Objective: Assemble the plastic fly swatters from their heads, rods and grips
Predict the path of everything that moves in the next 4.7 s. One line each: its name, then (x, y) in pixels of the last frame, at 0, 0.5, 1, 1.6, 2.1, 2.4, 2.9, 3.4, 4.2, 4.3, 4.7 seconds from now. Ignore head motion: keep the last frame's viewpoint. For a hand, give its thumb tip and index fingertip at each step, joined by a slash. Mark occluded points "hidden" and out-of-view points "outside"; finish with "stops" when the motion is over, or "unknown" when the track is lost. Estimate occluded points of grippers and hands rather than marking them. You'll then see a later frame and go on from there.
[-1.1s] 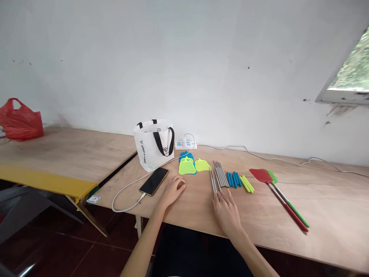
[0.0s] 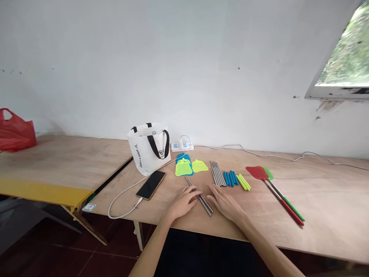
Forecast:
metal rod: (198, 196) (197, 202) (183, 202) (183, 202) (183, 202) (194, 215) (207, 216) (234, 214) (211, 198) stops
metal rod: (200, 195) (198, 200) (182, 198) (184, 200) (183, 200) (193, 212) (207, 212) (233, 211) (211, 196) stops
metal rod: (212, 189) (212, 169) stops
neon yellow swatter head: (199, 166) (200, 166) (196, 184) (197, 190) (199, 198) (198, 198) (187, 202) (174, 211) (179, 210) (177, 210) (178, 195)
neon yellow swatter head: (183, 168) (183, 168) (183, 168) (188, 176) (195, 180) (194, 182) (183, 185) (169, 196) (177, 195) (176, 195) (177, 188)
left hand: (196, 201)/(203, 195) (202, 211)/(199, 202) (188, 205)/(186, 199) (194, 207)/(196, 198) (185, 207)/(188, 202) (195, 218)/(202, 216) (231, 230)/(241, 227) (229, 213)/(235, 211) (184, 206)/(182, 191) (181, 204)/(181, 191) (182, 192)/(185, 184)
right hand: (209, 196)/(206, 185) (197, 179)/(197, 170) (200, 186)/(194, 183) (195, 185)/(194, 179) (198, 189)/(197, 184) (195, 189)/(194, 181) (185, 195)/(185, 186) (178, 195)/(174, 190) (223, 201)/(218, 198) stops

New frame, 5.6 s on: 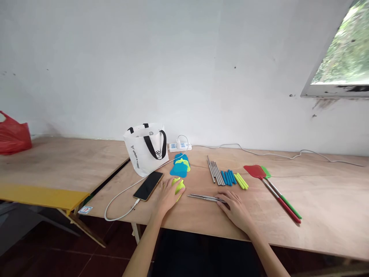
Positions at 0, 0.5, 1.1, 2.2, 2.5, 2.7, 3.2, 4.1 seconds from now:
neon yellow swatter head: (176, 188) (176, 189) (172, 189) (169, 190) stops
neon yellow grip: (242, 181) (242, 181) (242, 181) (242, 181) (245, 184) (246, 186) (255, 204) (231, 192)
neon yellow grip: (243, 180) (243, 180) (243, 180) (245, 182) (249, 183) (250, 185) (256, 200) (234, 190)
left hand: (183, 188)/(183, 181) (185, 191)/(183, 183) (174, 197)/(183, 192) (203, 199)/(208, 198) (203, 200)/(208, 198) (203, 200)/(207, 198) (205, 200)/(207, 198) (204, 198)/(204, 199)
right hand: (219, 201)/(215, 198) (219, 201)/(215, 198) (219, 202)/(214, 198) (247, 193)/(246, 184) (251, 193)/(247, 191) (254, 193)/(251, 191) (268, 208)/(262, 208) (237, 197)/(233, 190)

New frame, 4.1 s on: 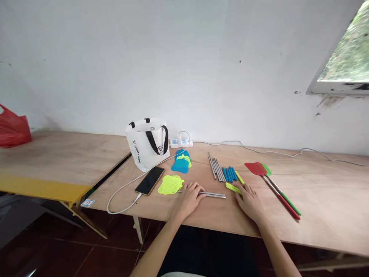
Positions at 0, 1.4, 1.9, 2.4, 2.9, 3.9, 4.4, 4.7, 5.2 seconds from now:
metal rod: (206, 196) (202, 194) (200, 195) (199, 198) (200, 196) (205, 195) (200, 197) (201, 192) (205, 191)
metal rod: (206, 193) (206, 191) (205, 193) (195, 194) (194, 193) (191, 191) (192, 192) (200, 190) (205, 188)
neon yellow grip: (232, 188) (229, 191) (227, 193) (216, 193) (215, 192) (215, 192) (215, 194) (219, 193) (224, 190)
neon yellow grip: (234, 186) (237, 192) (234, 189) (243, 194) (239, 191) (228, 197) (220, 198) (222, 196) (226, 193)
left hand: (205, 194)/(205, 194) (205, 194)/(208, 191) (206, 195)/(210, 192) (206, 195)/(210, 189) (207, 196)/(206, 195) (206, 193)/(206, 197) (209, 197)/(208, 198) (204, 195)/(207, 194) (202, 193)/(205, 192)
right hand: (237, 193)/(233, 186) (232, 193)/(230, 191) (232, 194)/(228, 194) (221, 195)/(218, 193) (239, 190)/(238, 191) (228, 197)/(225, 196) (221, 199)/(217, 194) (225, 196)/(221, 193) (228, 194)/(227, 192)

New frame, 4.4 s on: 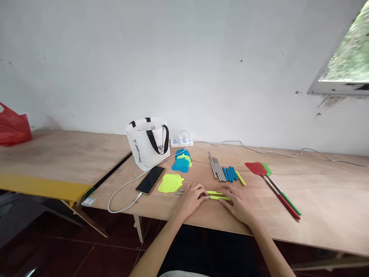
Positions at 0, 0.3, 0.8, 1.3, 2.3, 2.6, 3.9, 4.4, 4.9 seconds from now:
metal rod: (201, 196) (201, 191) (205, 191) (205, 191) (201, 194) (199, 201) (210, 186) (212, 190) (222, 199)
metal rod: (192, 192) (201, 190) (207, 188) stops
neon yellow swatter head: (170, 184) (170, 184) (170, 184) (170, 184) (172, 182) (175, 183) (181, 175) (184, 178) (194, 185)
neon yellow grip: (216, 193) (220, 192) (225, 190) (225, 190) (229, 190) stops
neon yellow grip: (220, 198) (223, 195) (226, 193) (226, 193) (232, 200) (232, 206) (240, 199) (244, 201) (252, 210)
left hand: (209, 197)/(209, 197) (205, 194)/(207, 194) (202, 193)/(205, 191) (205, 193)/(205, 192) (174, 188)/(175, 179) (176, 192)/(172, 176) (183, 178)/(179, 164) (187, 181)/(185, 169) (198, 191)/(194, 184)
right hand: (222, 198)/(217, 194) (225, 196)/(221, 192) (228, 194)/(227, 191) (228, 194)/(228, 194) (213, 201)/(208, 196) (210, 203)/(207, 199) (222, 194)/(215, 187) (220, 195)/(213, 189) (217, 197)/(214, 197)

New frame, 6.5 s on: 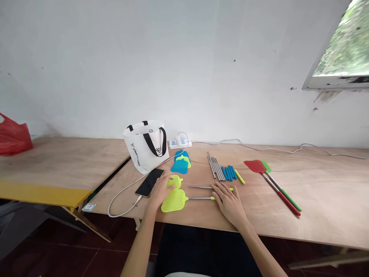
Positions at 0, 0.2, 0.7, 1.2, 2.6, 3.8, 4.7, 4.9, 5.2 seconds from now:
metal rod: (202, 187) (205, 193) (207, 195) (211, 193) (230, 189) (218, 187) (220, 188) (221, 191) (230, 195)
neon yellow swatter head: (174, 182) (174, 181) (178, 176) (184, 182) (183, 183) (190, 179) (190, 179) (191, 180) (196, 182)
neon yellow grip: (227, 189) (229, 189) (233, 193) (241, 201) (261, 200) (246, 196) (255, 197) (257, 202) (263, 206)
left hand: (175, 185)/(174, 180) (177, 186)/(172, 178) (179, 179)/(175, 163) (187, 181)/(180, 173) (186, 183)/(182, 174) (189, 176)/(191, 173) (191, 176)/(190, 175) (193, 177)/(191, 174) (198, 182)/(197, 176)
right hand: (214, 194)/(211, 186) (214, 193)/(214, 191) (213, 196)/(215, 196) (215, 194)/(215, 195) (236, 189)/(236, 193) (226, 191)/(218, 187) (226, 191)/(218, 186) (223, 193)/(218, 187) (223, 194)/(217, 191)

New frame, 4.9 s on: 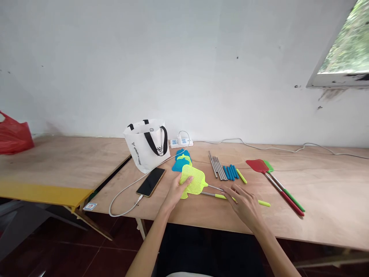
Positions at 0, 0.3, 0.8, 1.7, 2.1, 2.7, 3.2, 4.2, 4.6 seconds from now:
metal rod: (224, 191) (232, 196) (229, 197) (205, 185) (205, 186) (205, 186) (211, 188) stops
neon yellow swatter head: (193, 180) (198, 182) (200, 184) (182, 183) (183, 182) (183, 183) (187, 185) stops
neon yellow grip: (261, 202) (266, 207) (258, 207) (224, 188) (226, 189) (226, 189) (233, 190) stops
neon yellow grip: (224, 197) (224, 197) (224, 197) (224, 197) (224, 197) (224, 197) (232, 198) stops
left hand: (195, 177)/(193, 174) (200, 181)/(199, 176) (201, 184)/(201, 178) (180, 181)/(177, 174) (176, 180)/(179, 174) (177, 180)/(178, 176) (178, 178)/(180, 183) (176, 181)/(181, 177) (176, 180)/(181, 177)
right hand: (225, 193)/(220, 187) (225, 194)/(219, 191) (221, 194)/(214, 192) (232, 188)/(232, 191) (243, 189)/(236, 186) (243, 190)/(236, 185) (244, 188)/(239, 187) (244, 188)/(240, 190) (245, 189)/(240, 190)

